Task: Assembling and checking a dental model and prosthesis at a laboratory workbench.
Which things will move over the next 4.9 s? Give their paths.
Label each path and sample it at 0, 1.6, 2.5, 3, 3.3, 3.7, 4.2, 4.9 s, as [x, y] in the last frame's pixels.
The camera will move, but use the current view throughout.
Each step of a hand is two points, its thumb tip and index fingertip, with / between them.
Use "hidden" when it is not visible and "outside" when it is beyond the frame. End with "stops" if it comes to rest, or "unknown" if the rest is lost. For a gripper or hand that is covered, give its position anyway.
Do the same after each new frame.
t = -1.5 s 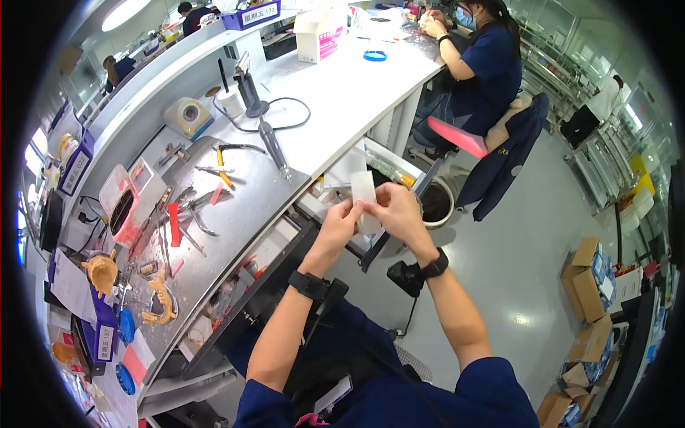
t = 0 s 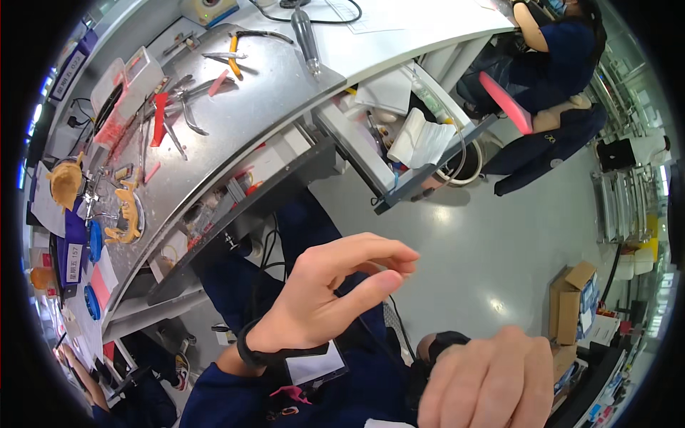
white tissue sheet: [387, 424] [571, 410] [515, 192] hidden hidden hidden hidden hidden
left hand: [391, 274]/[410, 252] [399, 298]/[409, 286] [396, 281]/[402, 267] [420, 386]/[441, 377] [429, 372]/[452, 368] [397, 285]/[409, 264] [355, 197]/[357, 187] [194, 358]/[194, 337]
right hand: outside outside [525, 213]/[522, 178] [475, 163]/[472, 166] [495, 145]/[494, 145] outside unknown

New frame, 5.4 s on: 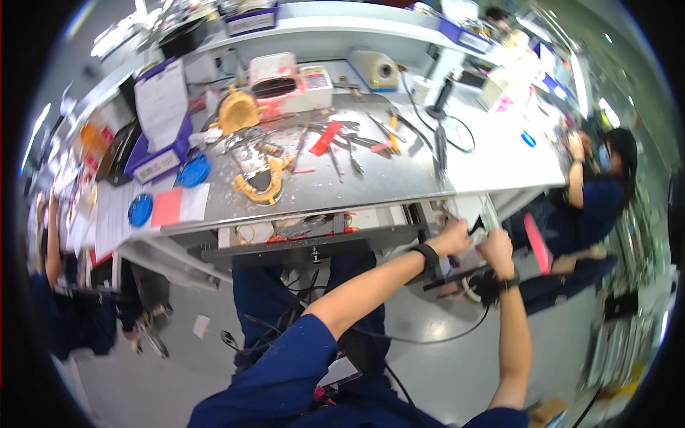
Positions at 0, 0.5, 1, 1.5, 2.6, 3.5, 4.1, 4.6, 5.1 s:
white tissue paper roll: [477, 238] [489, 255] [483, 252] stops
white tissue sheet: hidden hidden [511, 277] [553, 363] [528, 367] [541, 353] [454, 269] [447, 275] [445, 295]
left hand: [472, 240]/[464, 233] [484, 262]/[480, 247] [480, 249]/[477, 232] [439, 292]/[441, 280] [435, 310]/[439, 301] [435, 314]/[437, 306] [408, 265]/[410, 252] [434, 286]/[433, 270] [436, 293]/[437, 289]
right hand: [478, 248]/[487, 243] [502, 249]/[505, 248] [521, 277]/[518, 268] [532, 395]/[532, 403] [524, 378]/[513, 392] [527, 409]/[516, 420] [495, 264]/[469, 247] [463, 279]/[445, 259] [441, 293]/[440, 281]

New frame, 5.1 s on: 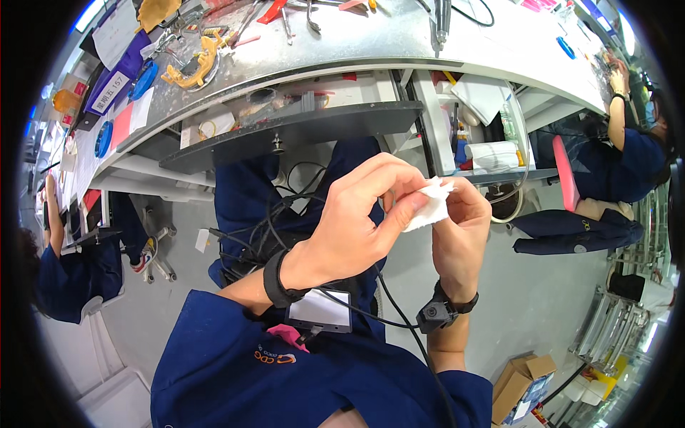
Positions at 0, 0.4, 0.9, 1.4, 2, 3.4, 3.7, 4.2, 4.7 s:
white tissue sheet: [431, 203] [419, 188] [423, 207] [415, 196] [405, 203] [479, 425] hidden hidden hidden
left hand: [415, 199]/[417, 191] [407, 184]/[409, 174] [414, 212]/[423, 184] [404, 200]/[415, 177] [397, 193]/[400, 178] [344, 206]/[372, 167] [351, 205]/[376, 185] [356, 197]/[378, 190] [355, 197]/[373, 192]
right hand: [425, 200]/[427, 182] [408, 209]/[432, 173] [432, 193]/[432, 180] [417, 206]/[427, 182] [394, 200]/[391, 185] [419, 394]/[435, 394] outside outside outside

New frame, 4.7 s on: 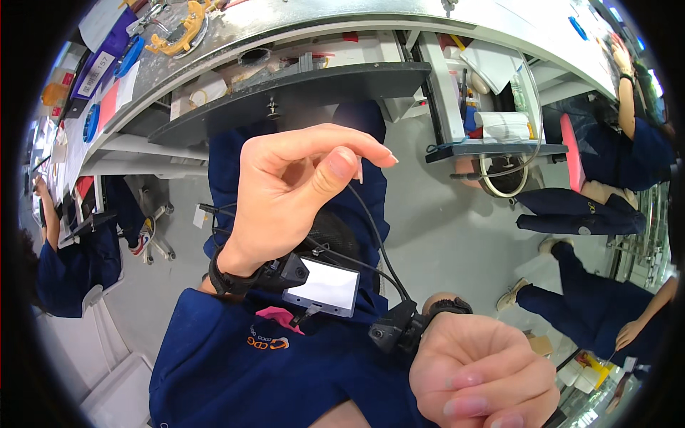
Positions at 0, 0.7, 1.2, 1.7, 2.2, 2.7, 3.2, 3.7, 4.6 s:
left hand: [363, 156]/[383, 153] [352, 153]/[376, 151] [348, 154]/[368, 154] [338, 151]/[361, 158] [326, 145]/[354, 152] [305, 166]/[332, 164] [348, 266]/[345, 258] outside [396, 202]/[398, 199]
right hand: outside outside outside [459, 427]/[486, 423] [564, 175]/[568, 162] [515, 172]/[511, 181] [423, 188]/[420, 196] [413, 192]/[415, 200] [504, 130]/[502, 109]

